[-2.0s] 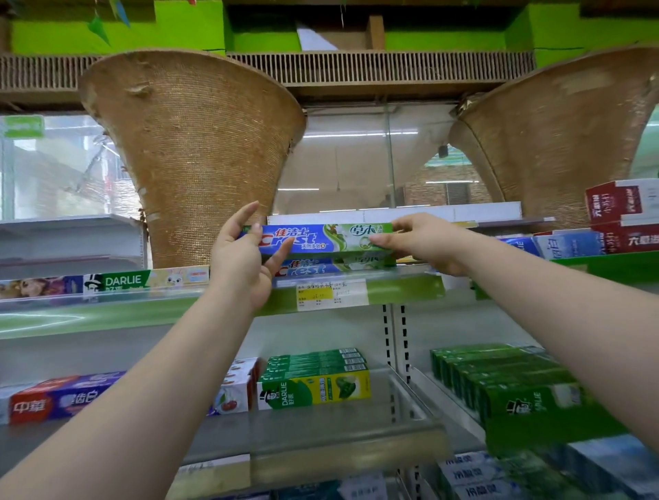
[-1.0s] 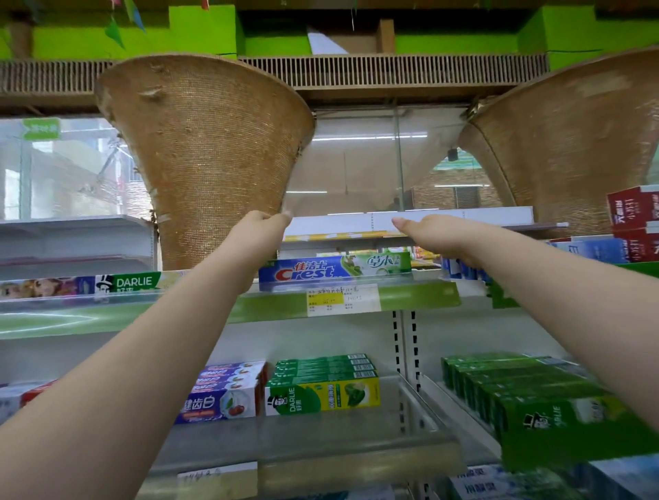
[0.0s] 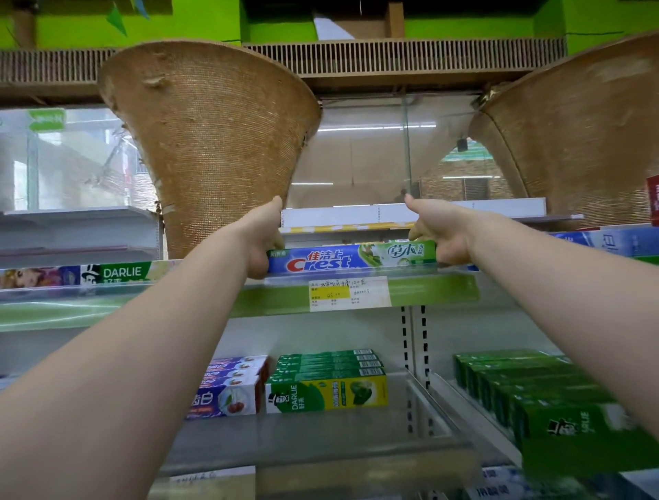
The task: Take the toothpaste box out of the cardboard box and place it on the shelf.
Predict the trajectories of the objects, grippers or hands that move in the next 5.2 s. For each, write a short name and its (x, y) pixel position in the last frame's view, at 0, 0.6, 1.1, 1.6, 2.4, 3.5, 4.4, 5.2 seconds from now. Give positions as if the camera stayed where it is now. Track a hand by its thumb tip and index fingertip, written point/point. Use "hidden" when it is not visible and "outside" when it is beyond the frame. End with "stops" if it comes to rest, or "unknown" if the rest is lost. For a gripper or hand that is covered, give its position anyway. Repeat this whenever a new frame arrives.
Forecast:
left hand: (280, 195)/(275, 236) (270, 213)/(281, 204) (242, 443)/(248, 441) outside unknown
right hand: (402, 198)/(413, 227) (391, 194)/(399, 196) (230, 420)/(226, 399) outside unknown

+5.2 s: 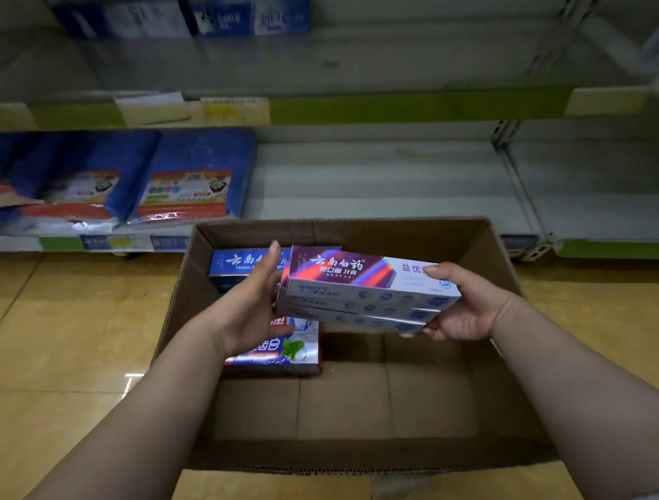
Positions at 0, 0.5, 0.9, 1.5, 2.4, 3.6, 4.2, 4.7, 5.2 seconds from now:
purple and white toothpaste box: (369, 275) (387, 228) (382, 188) outside hidden hidden hidden hidden hidden
purple and white toothpaste box: (360, 321) (374, 276) (370, 246) (367, 90) hidden hidden hidden hidden hidden
purple and white toothpaste box: (364, 307) (377, 264) (372, 231) (371, 65) hidden hidden hidden hidden hidden
left hand: (285, 242)/(316, 272) (322, 223)/(332, 238) (309, 185)/(321, 199) outside/(280, 2) unknown
right hand: (430, 288)/(401, 292) (428, 216)/(421, 233) (434, 167)/(423, 189) outside/(450, 4) unknown

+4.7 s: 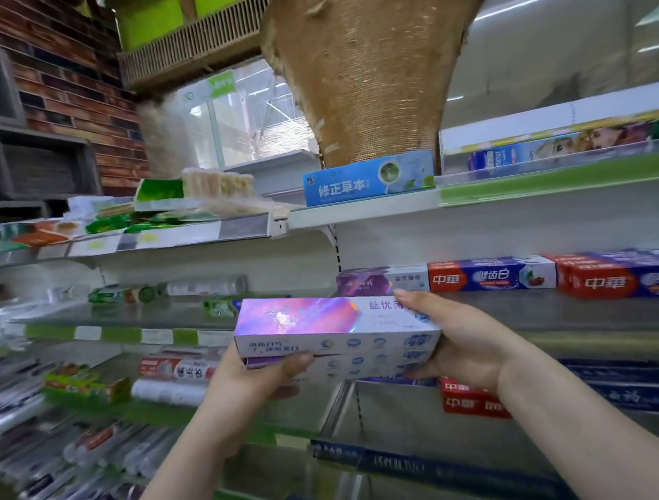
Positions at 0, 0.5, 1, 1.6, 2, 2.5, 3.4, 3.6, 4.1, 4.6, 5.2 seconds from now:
purple and white toothpaste box: (336, 322) (332, 270) (421, 284) (381, 291) (381, 290) (378, 291) (380, 275) stops
purple and white toothpaste box: (338, 372) (331, 313) (295, 290) (281, 277) (293, 278) (310, 281) (335, 290) (343, 291) (393, 303) (382, 296) (387, 284)
purple and white toothpaste box: (336, 360) (324, 299) (276, 269) (266, 257) (280, 257) (293, 261) (316, 267) (323, 268) (302, 267) (301, 259) (319, 269)
left hand: (316, 374)/(297, 333) (302, 301)/(293, 273) (261, 274)/(241, 255) (252, 258)/(238, 251) (264, 261)/(258, 250) (278, 263)/(271, 253) (295, 274)/(290, 257) (303, 284)/(292, 258) (285, 272)/(275, 255) (283, 264)/(268, 251) (300, 277)/(288, 257)
right hand: (396, 300)/(383, 308) (378, 256)/(378, 263) (454, 278)/(458, 272) (409, 286)/(411, 280) (407, 286)/(416, 272) (402, 281)/(418, 269) (361, 280)/(368, 264) (366, 280)/(374, 263) (420, 300)/(419, 285) (401, 300)/(410, 281) (405, 255)/(411, 267)

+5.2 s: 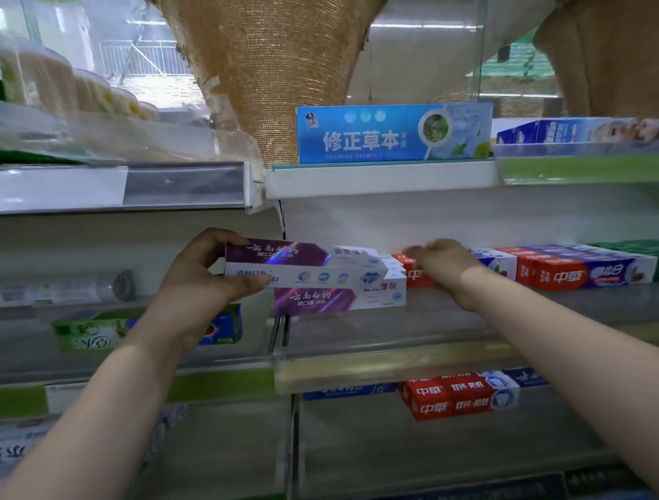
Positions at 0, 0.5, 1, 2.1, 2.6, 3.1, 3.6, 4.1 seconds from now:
purple and white toothpaste box: (305, 265) (344, 287) (348, 303) (362, 301) (361, 302) (375, 306) (375, 306) hidden
left hand: (273, 278)/(249, 245) (302, 302)/(305, 264) (314, 262)/(293, 247) (280, 233)/(317, 267) (280, 250)/(307, 271) (348, 287)/(352, 291) outside outside
right hand: (398, 246)/(405, 261) (396, 305)/(401, 302) (396, 310)/(406, 291) (418, 229)/(384, 270) (407, 243)/(393, 269) (417, 249)/(410, 273) (586, 499)/(566, 495) outside

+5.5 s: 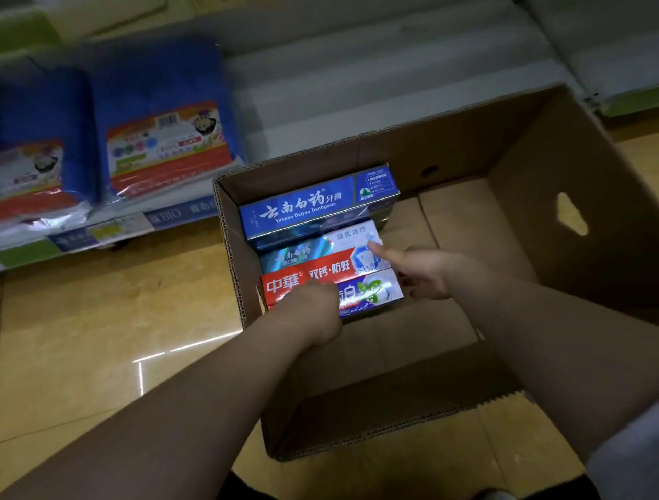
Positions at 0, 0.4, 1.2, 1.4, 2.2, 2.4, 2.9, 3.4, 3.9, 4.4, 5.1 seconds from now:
stack of red and blue Zhonghua mint toothpaste boxes: (342, 296) (335, 301) (338, 307) (338, 307) (422, 263) (424, 234) (438, 164) hidden hidden hidden hidden
left hand: (339, 315)/(332, 290) (325, 324)/(313, 278) (330, 324)/(311, 289) (328, 327)/(311, 293) (363, 206)/(351, 227) (329, 174)/(356, 214) (377, 144)/(381, 154) unknown
right hand: (366, 248)/(371, 273) (362, 259)/(361, 283) (370, 295)/(370, 300) (365, 300)/(366, 305) (497, 263)/(451, 253) (508, 236)/(456, 228) (509, 145)/(476, 150) unknown

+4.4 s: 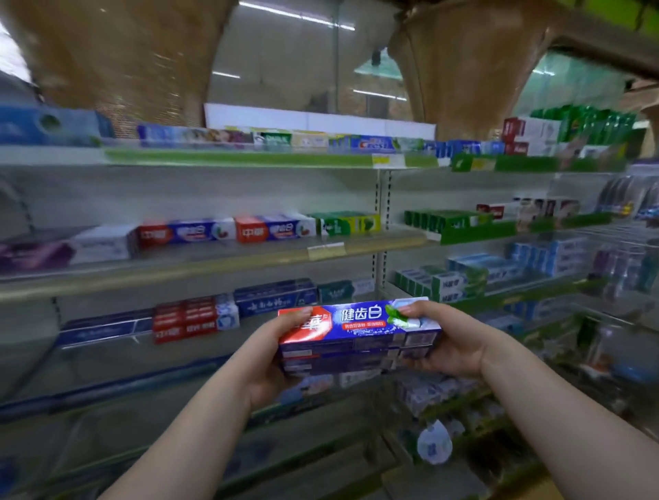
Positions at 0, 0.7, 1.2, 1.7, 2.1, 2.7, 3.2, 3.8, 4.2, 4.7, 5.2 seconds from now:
stack of red and blue Zhonghua mint toothpaste boxes: (357, 334) (238, 306) (266, 298) (167, 314) (138, 325) (155, 324) (139, 386) (154, 481) outside (305, 495) (356, 380)
left hand: (317, 316)/(321, 324) (189, 287)/(195, 297) (219, 275)/(223, 288) (100, 283)/(108, 301) (71, 295)/(81, 313) (80, 303)/(89, 313) (78, 363)/(86, 376) (101, 462)/(105, 474) outside (263, 466)/(264, 473) (316, 360)/(314, 365)
right hand: (395, 320)/(384, 316) (283, 280)/(274, 295) (306, 270)/(297, 282) (215, 271)/(209, 293) (191, 274)/(185, 300) (209, 282)/(201, 298) (194, 333)/(180, 356) (207, 423)/(195, 448) (260, 470)/(253, 495) (344, 448)/(334, 470) (397, 343)/(381, 359)

